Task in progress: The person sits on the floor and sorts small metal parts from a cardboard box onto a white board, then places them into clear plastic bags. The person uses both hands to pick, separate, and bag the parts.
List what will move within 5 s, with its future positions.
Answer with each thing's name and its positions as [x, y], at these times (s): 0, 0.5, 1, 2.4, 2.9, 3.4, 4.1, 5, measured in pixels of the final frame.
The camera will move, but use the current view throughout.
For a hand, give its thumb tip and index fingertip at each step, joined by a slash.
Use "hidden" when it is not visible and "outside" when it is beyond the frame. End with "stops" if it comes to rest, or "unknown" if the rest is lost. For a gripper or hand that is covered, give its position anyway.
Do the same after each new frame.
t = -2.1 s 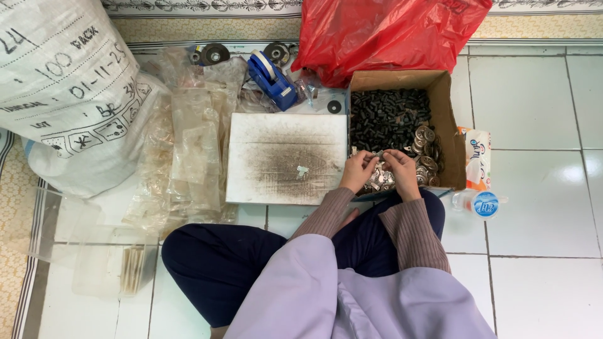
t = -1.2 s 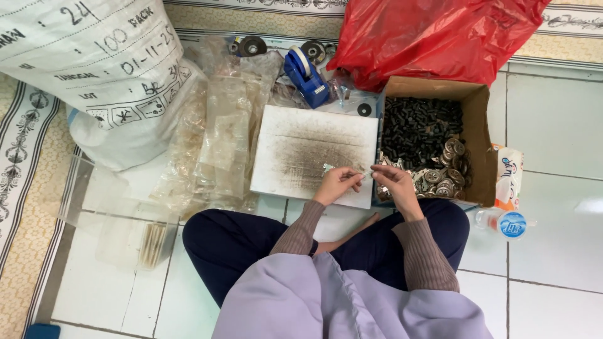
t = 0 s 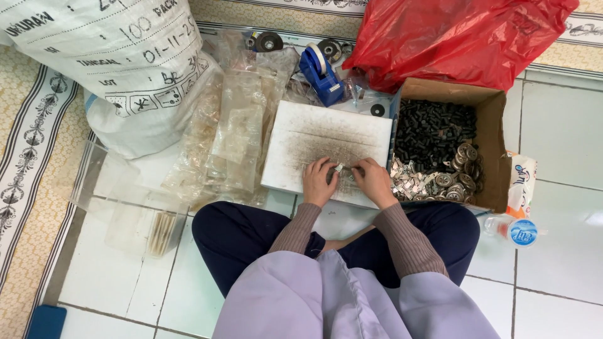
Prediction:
small silver metal pieces: hidden hidden hidden [414, 166] [416, 160] [417, 163] [383, 170] [345, 165]
left hand: [336, 172]/[335, 166] [337, 171]/[337, 167] [412, 170]/[419, 160] [410, 172]/[407, 165] [413, 158]/[409, 158] [416, 161]/[413, 161] [381, 170]/[381, 166] [341, 174]/[337, 166]
right hand: [353, 171]/[353, 168] [357, 172]/[361, 167] [419, 160]/[422, 157] [418, 170]/[420, 166] [421, 164]/[424, 159] [419, 164]/[421, 159] [382, 172]/[383, 169] [348, 169]/[349, 160]

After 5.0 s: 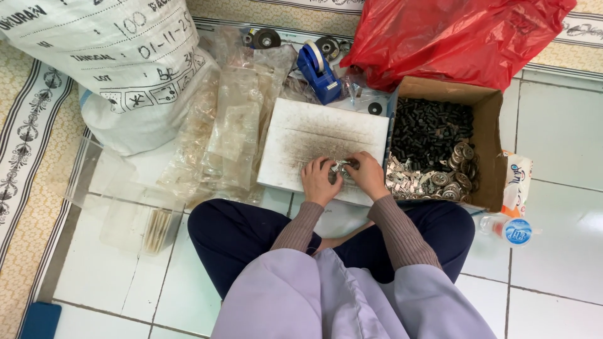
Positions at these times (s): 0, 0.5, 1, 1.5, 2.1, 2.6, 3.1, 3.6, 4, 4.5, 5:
small silver metal pieces: hidden hidden hidden hidden [411, 162] [416, 159] [384, 161] [352, 165] [346, 164] stops
left hand: [338, 174]/[334, 165] [355, 160]/[353, 152] [399, 176]/[402, 168] [393, 178]/[393, 183] [403, 168]/[406, 167] [412, 160]/[409, 157] [378, 169]/[377, 164] [349, 162]/[345, 157] [338, 167]/[337, 158] [342, 162]/[340, 158] [415, 169]/[419, 157]
right hand: [345, 168]/[346, 159] [379, 146]/[378, 141] [406, 187]/[405, 178] [409, 188]/[405, 185] [413, 167]/[413, 157] [421, 159]/[419, 157] [392, 162]/[392, 158] [356, 162]/[357, 159] [354, 166]/[357, 164] [363, 155]/[363, 151] [404, 180]/[407, 174]

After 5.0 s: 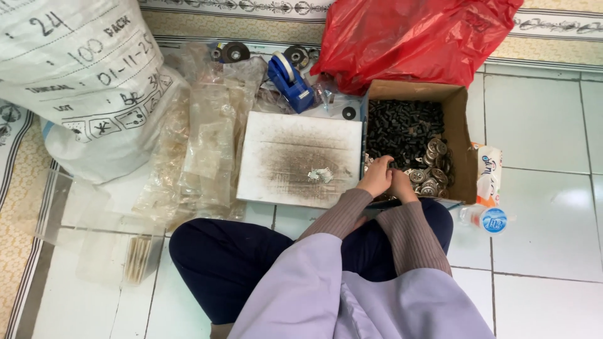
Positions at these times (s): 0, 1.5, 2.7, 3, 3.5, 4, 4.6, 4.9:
small silver metal pieces: hidden [390, 160] [375, 164] [370, 164] [334, 165] [317, 169] [325, 169] [325, 169]
left hand: [390, 171]/[393, 158] [387, 163]/[388, 161] [375, 165]/[376, 159] [369, 166]/[369, 161] [330, 166]/[327, 163] [313, 167]/[310, 169] [315, 165]/[310, 164] [381, 163]/[381, 154]
right hand: [382, 181]/[384, 174] [393, 162]/[390, 163] [378, 164]/[381, 161] [373, 165]/[372, 161] [341, 162]/[340, 161] [319, 170]/[320, 168] [332, 164]/[335, 160] [389, 158]/[393, 154]

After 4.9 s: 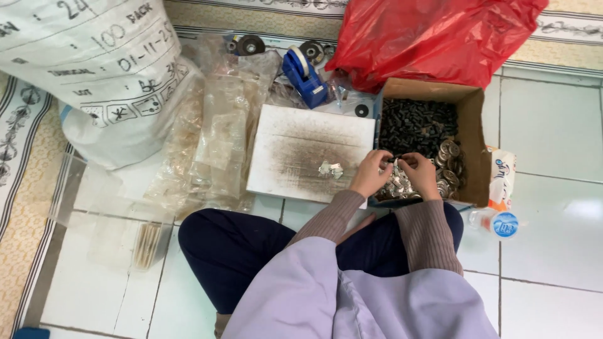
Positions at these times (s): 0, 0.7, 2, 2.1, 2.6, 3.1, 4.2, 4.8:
small silver metal pieces: hidden hidden [401, 154] [402, 156] [398, 162] [393, 165] [334, 166] hidden
left hand: [392, 165]/[392, 155] [383, 183]/[385, 180] [396, 156]/[394, 157] [398, 158]/[396, 159] [397, 167]/[397, 154] [392, 169]/[392, 163] [328, 169]/[332, 160] [385, 186]/[386, 177]
right hand: [400, 161]/[403, 156] [398, 185]/[393, 179] [413, 160]/[415, 154] [404, 164]/[407, 157] [410, 159]/[411, 157] [396, 166]/[399, 158] [341, 168]/[336, 160] [394, 177]/[398, 167]

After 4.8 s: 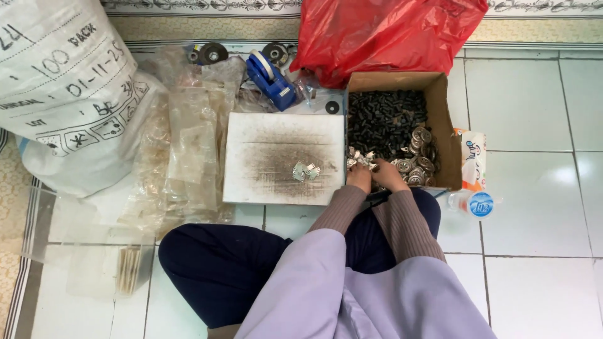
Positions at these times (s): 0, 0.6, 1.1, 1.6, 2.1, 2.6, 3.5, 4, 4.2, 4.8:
small silver metal pieces: hidden hidden hidden [374, 158] [377, 160] [355, 162] [301, 167] [298, 164] hidden hidden
left hand: [363, 181]/[363, 172] [362, 177]/[361, 178] [360, 174]/[361, 173] [363, 176]/[364, 176] [377, 169]/[374, 167] [354, 165]/[354, 160] [297, 170]/[298, 168] [299, 167]/[293, 163] [329, 159]/[326, 152] [364, 176]/[363, 168]
right hand: [369, 171]/[373, 160] [372, 180]/[369, 178] [371, 173]/[370, 174] [381, 159]/[378, 162] [383, 157]/[383, 158] [360, 168]/[360, 170] [305, 169]/[306, 162] [305, 167]/[306, 164] [340, 150]/[341, 145] [365, 179]/[367, 163]

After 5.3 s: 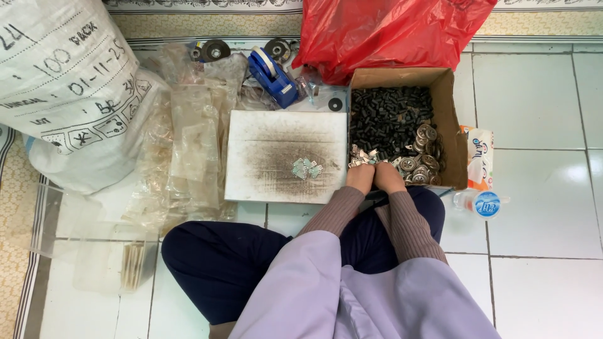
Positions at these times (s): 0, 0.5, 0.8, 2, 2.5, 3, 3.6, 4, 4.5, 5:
small silver metal pieces: hidden [377, 161] [379, 153] [335, 165] [300, 165] [296, 165] hidden hidden hidden hidden
left hand: [365, 172]/[368, 176] [370, 158]/[372, 156] [372, 155]/[374, 149] [331, 166]/[330, 164] [302, 169]/[309, 168] [294, 167]/[290, 166] [370, 160]/[370, 155] [371, 180]/[366, 171] [366, 171]/[368, 165] [368, 153]/[371, 150]
right hand: [376, 171]/[374, 176] [381, 159]/[385, 154] [381, 156]/[380, 152] [333, 168]/[334, 160] [300, 171]/[301, 159] [302, 166]/[302, 161] [374, 150]/[374, 145] [374, 161]/[379, 155] [372, 163]/[375, 157] [377, 150]/[378, 150]

